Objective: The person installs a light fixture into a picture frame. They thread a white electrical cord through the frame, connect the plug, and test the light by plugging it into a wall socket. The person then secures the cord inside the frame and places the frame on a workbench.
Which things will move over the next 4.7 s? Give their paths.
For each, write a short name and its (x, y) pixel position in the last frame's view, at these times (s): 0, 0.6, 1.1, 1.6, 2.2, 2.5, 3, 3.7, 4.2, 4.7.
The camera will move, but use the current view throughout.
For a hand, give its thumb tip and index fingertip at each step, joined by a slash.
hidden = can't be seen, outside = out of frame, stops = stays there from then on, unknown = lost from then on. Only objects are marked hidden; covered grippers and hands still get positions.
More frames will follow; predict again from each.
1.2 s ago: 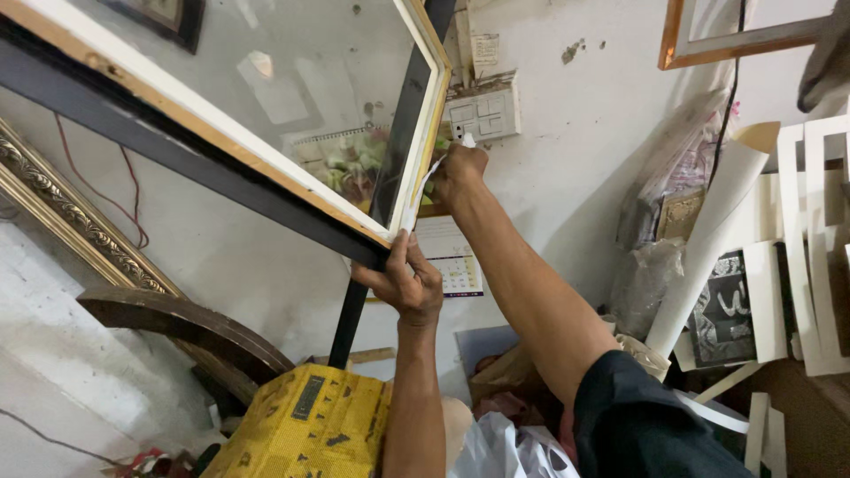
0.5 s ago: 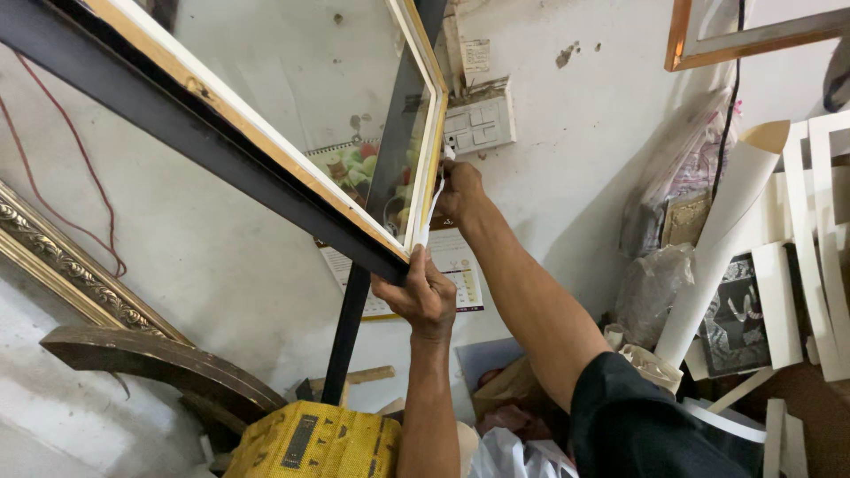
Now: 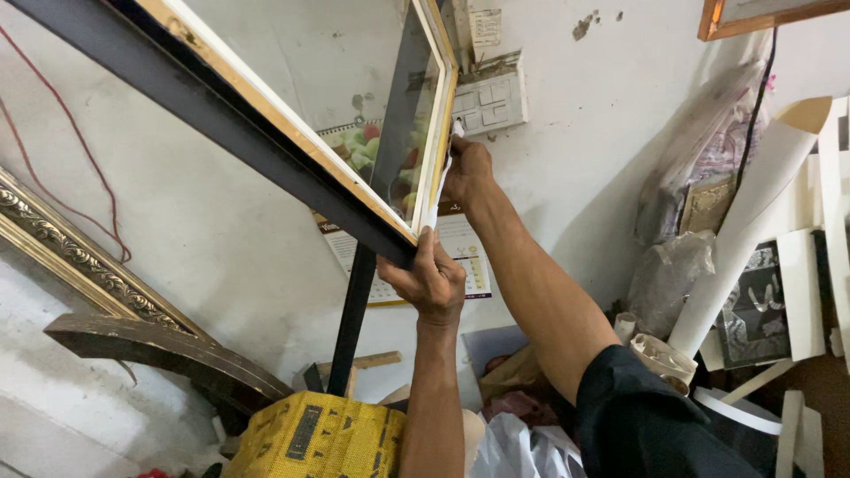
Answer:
black picture frame with glass: (312, 86) (329, 73) (338, 80) (359, 80) (365, 80) (357, 74) (362, 88) (375, 87) stops
left hand: (429, 234)/(422, 228) (433, 230)/(427, 223) (434, 228)/(427, 221) (442, 227)/(433, 220) (442, 221)/(434, 214) (442, 220)/(434, 213) (443, 222)/(434, 213) (443, 220)/(438, 211) (442, 220)/(437, 212) (440, 229)/(435, 217)
right hand: (452, 134)/(435, 133) (453, 132)/(439, 131) (453, 134)/(446, 138) (458, 141)/(458, 146) (457, 138)/(449, 141) (460, 134)/(458, 134) (462, 134)/(460, 139) stops

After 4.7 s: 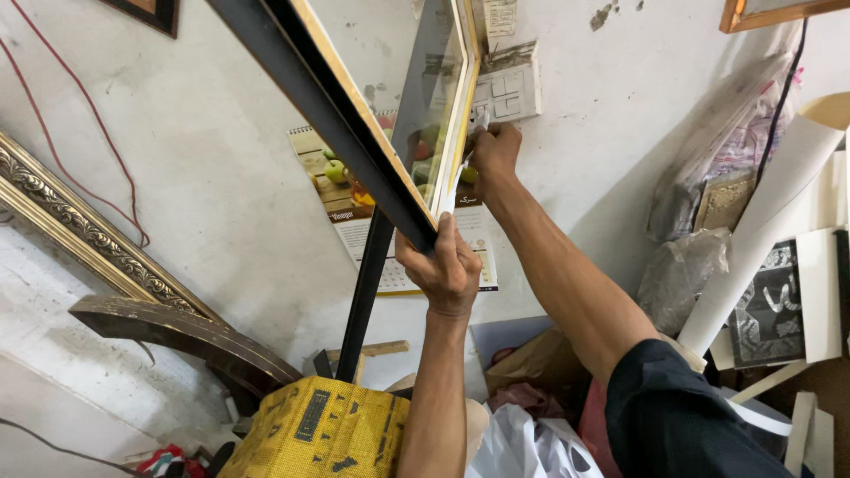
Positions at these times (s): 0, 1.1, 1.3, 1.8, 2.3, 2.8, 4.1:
black picture frame with glass: (385, 80) (481, 398) outside hidden hidden hidden hidden
white electrical cord with plug: (464, 162) outside outside hidden hidden hidden hidden
left hand: (450, 222)/(444, 210) outside outside unknown
right hand: (479, 129)/(478, 132) outside/(673, 471) outside unknown

